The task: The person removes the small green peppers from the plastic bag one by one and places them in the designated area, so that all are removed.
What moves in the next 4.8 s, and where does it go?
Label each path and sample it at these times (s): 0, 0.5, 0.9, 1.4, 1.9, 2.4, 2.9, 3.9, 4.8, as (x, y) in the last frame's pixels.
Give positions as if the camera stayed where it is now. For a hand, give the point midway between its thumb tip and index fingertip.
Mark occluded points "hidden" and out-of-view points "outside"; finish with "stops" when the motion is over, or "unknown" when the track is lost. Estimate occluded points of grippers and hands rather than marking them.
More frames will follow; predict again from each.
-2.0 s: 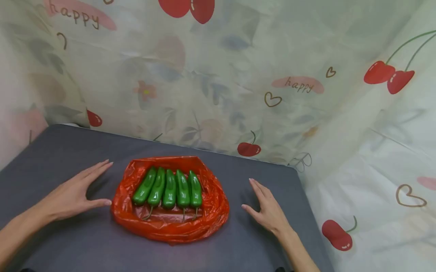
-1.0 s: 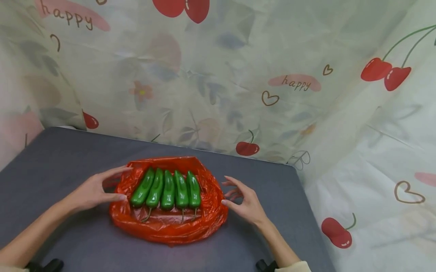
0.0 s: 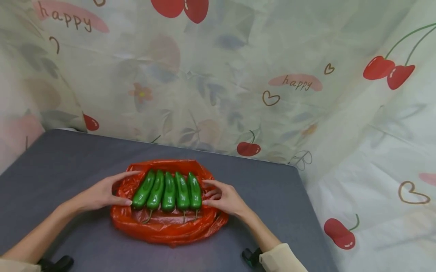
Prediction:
small green pepper: (195, 192) (195, 192) (194, 192) (194, 191) (196, 186) (199, 177) (211, 175) (234, 178) (237, 177)
left hand: (140, 184) (140, 187) (140, 188) (140, 188) (141, 187) (141, 184) (141, 185) (138, 185) (131, 181)
right hand: (204, 190) (197, 194) (192, 195) (193, 194) (197, 191) (201, 183) (212, 180) (233, 183) (237, 181)

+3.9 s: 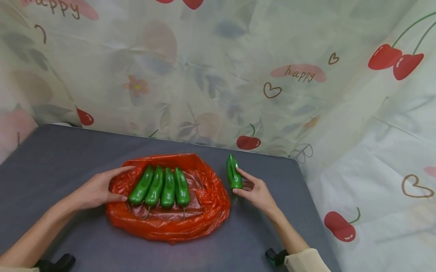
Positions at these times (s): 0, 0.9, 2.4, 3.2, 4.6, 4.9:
right hand: (234, 178) (237, 176) (241, 175) (227, 177) (193, 181) (189, 182)

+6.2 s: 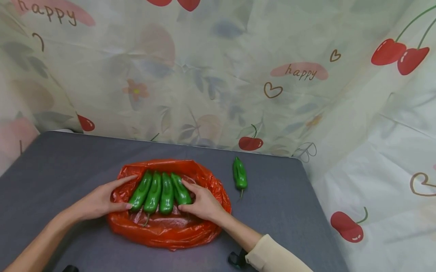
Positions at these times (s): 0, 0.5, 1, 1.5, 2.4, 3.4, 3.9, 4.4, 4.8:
small green pepper: (181, 190) (184, 190) (191, 190) (203, 190) (228, 185) (245, 175) (251, 172) stops
right hand: (182, 190) (186, 190) (193, 190) (205, 191) (229, 187) (245, 176) (251, 172) stops

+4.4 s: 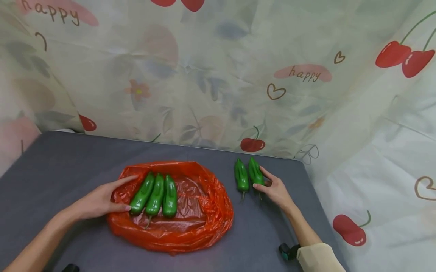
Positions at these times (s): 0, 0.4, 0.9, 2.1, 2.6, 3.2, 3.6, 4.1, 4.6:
right hand: (255, 174) (254, 176) (253, 176) (259, 170) (246, 172) (229, 178) (218, 181) (206, 186) (192, 191)

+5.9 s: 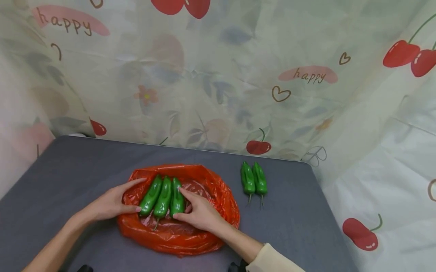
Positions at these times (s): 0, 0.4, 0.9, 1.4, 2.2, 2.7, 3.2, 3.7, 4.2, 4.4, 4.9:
small green pepper: (178, 199) (177, 198) (178, 197) (179, 197) (186, 198) (193, 195) (204, 192) (220, 191) (239, 189) (243, 188) (253, 184)
right hand: (178, 198) (173, 199) (174, 198) (176, 198) (184, 200) (192, 198) (203, 195) (218, 194) (235, 193) (240, 193) (251, 188)

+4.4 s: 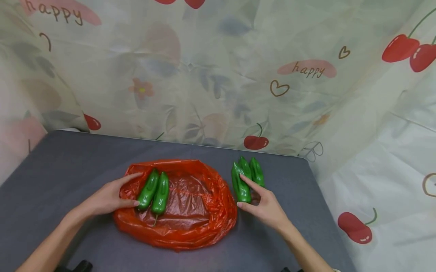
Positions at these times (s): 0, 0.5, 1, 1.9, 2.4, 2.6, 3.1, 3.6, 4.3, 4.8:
small green pepper: (240, 184) (250, 179) (261, 175) (269, 173) stops
right hand: (237, 188) (248, 183) (257, 179) (265, 175) (266, 174) (265, 174) (264, 176) (265, 176) (271, 171) (263, 173)

